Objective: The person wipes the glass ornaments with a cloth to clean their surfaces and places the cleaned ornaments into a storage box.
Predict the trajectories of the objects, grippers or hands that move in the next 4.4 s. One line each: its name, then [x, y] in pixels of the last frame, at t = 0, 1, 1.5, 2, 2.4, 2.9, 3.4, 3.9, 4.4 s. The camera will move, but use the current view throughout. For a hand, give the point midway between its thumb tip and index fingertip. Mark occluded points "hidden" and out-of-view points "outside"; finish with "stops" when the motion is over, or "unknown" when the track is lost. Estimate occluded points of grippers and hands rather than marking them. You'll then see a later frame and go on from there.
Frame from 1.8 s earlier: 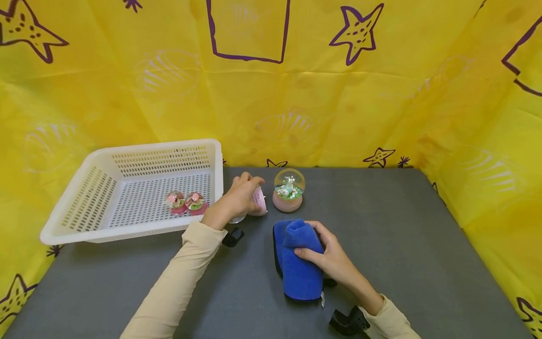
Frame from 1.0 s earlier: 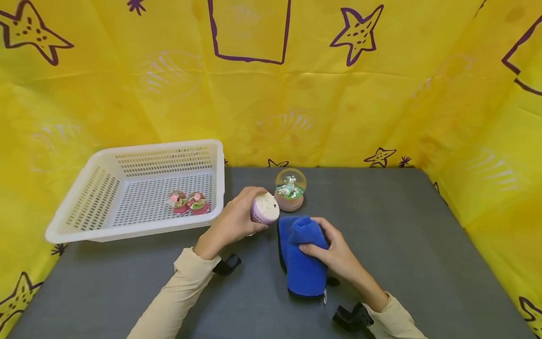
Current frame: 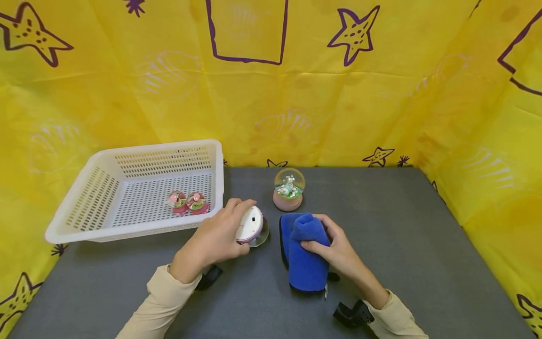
snow globe with pink base: [254, 228] [263, 229] [277, 237] [284, 245] [288, 245] [278, 234] [276, 233] [277, 241] [282, 248]
blue cleaning cloth: [305, 251] [309, 236] [311, 236] [320, 241] [326, 241] [311, 237] [318, 237] [308, 242] [319, 240]
left hand: [248, 225] [257, 227] [272, 238] [276, 249] [274, 249] [269, 238] [266, 239] [275, 247] [280, 261]
right hand: [301, 233] [312, 218] [313, 219] [314, 224] [312, 223] [310, 220] [311, 222] [305, 221] [312, 225]

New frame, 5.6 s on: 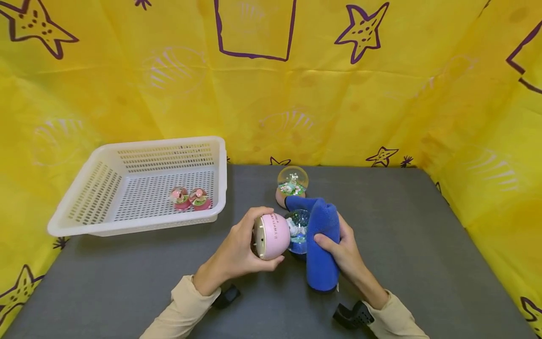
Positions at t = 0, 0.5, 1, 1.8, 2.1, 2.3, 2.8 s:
snow globe with pink base: [284, 234] [283, 232] [283, 235] [296, 263] [297, 265] [292, 262] [286, 249]
blue cleaning cloth: [321, 242] [318, 243] [317, 245] [329, 252] [333, 254] [323, 255] [312, 251]
left hand: [274, 238] [274, 233] [277, 241] [286, 269] [288, 273] [288, 268] [284, 253]

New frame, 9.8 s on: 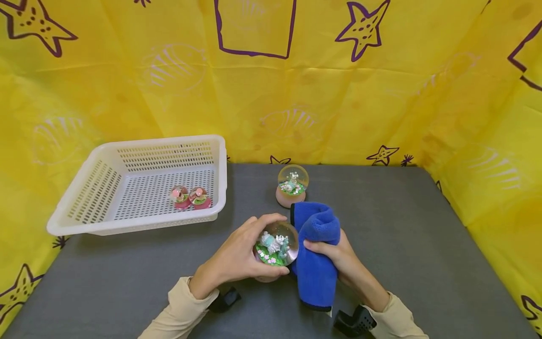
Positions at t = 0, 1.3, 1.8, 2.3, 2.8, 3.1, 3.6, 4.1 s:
snow globe with pink base: [275, 250] [281, 235] [279, 234] [283, 243] [283, 241] [286, 246] stops
blue cleaning cloth: [316, 251] [312, 246] [325, 243] [324, 245] [318, 246] [325, 245] stops
left hand: [283, 248] [279, 243] [276, 244] [282, 254] [283, 254] [285, 259] [285, 264] [284, 263]
right hand: [304, 235] [306, 230] [316, 226] [316, 226] [309, 229] [316, 225] [311, 228] [312, 228]

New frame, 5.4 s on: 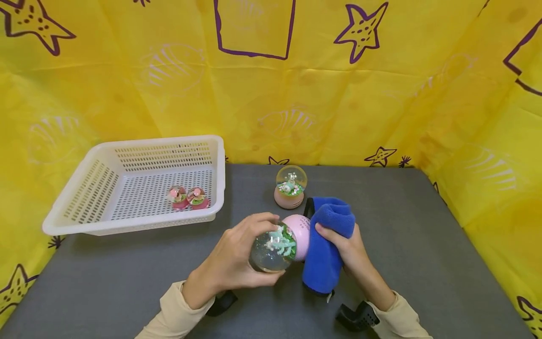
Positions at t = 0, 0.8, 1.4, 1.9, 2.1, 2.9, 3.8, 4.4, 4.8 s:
snow globe with pink base: [281, 243] [270, 226] [278, 232] [277, 232] [277, 229] [278, 231] [278, 228] [276, 226] [282, 229]
blue cleaning cloth: [327, 242] [315, 244] stops
left hand: [276, 253] [258, 228] [280, 236] [277, 235] [272, 228] [276, 235] [266, 229] [270, 223] [280, 237]
right hand: [316, 223] [307, 231] [310, 225] [311, 225] [312, 229] [310, 228] stops

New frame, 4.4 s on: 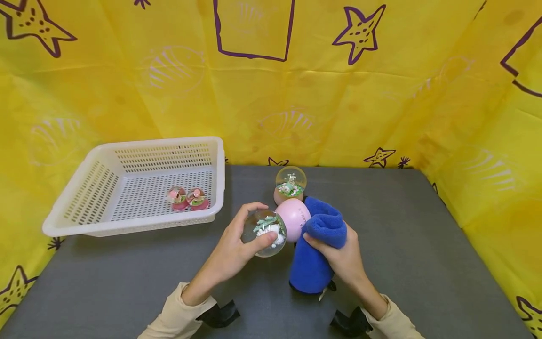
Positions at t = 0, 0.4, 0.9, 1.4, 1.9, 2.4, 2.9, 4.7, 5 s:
snow globe with pink base: [276, 227] [282, 230] [281, 229] [274, 226] [276, 226] [278, 227] [273, 222] [277, 236] [282, 241]
blue cleaning cloth: [317, 243] [314, 242] [314, 245] [314, 242] [316, 240] [316, 239] [321, 239] [334, 245] [334, 242]
left hand: [269, 224] [280, 237] [283, 239] [263, 218] [272, 233] [270, 233] [258, 220] [262, 242] [268, 247]
right hand: [309, 228] [306, 227] [309, 225] [310, 229] [312, 229] [308, 233] [318, 233] [329, 229] [327, 222]

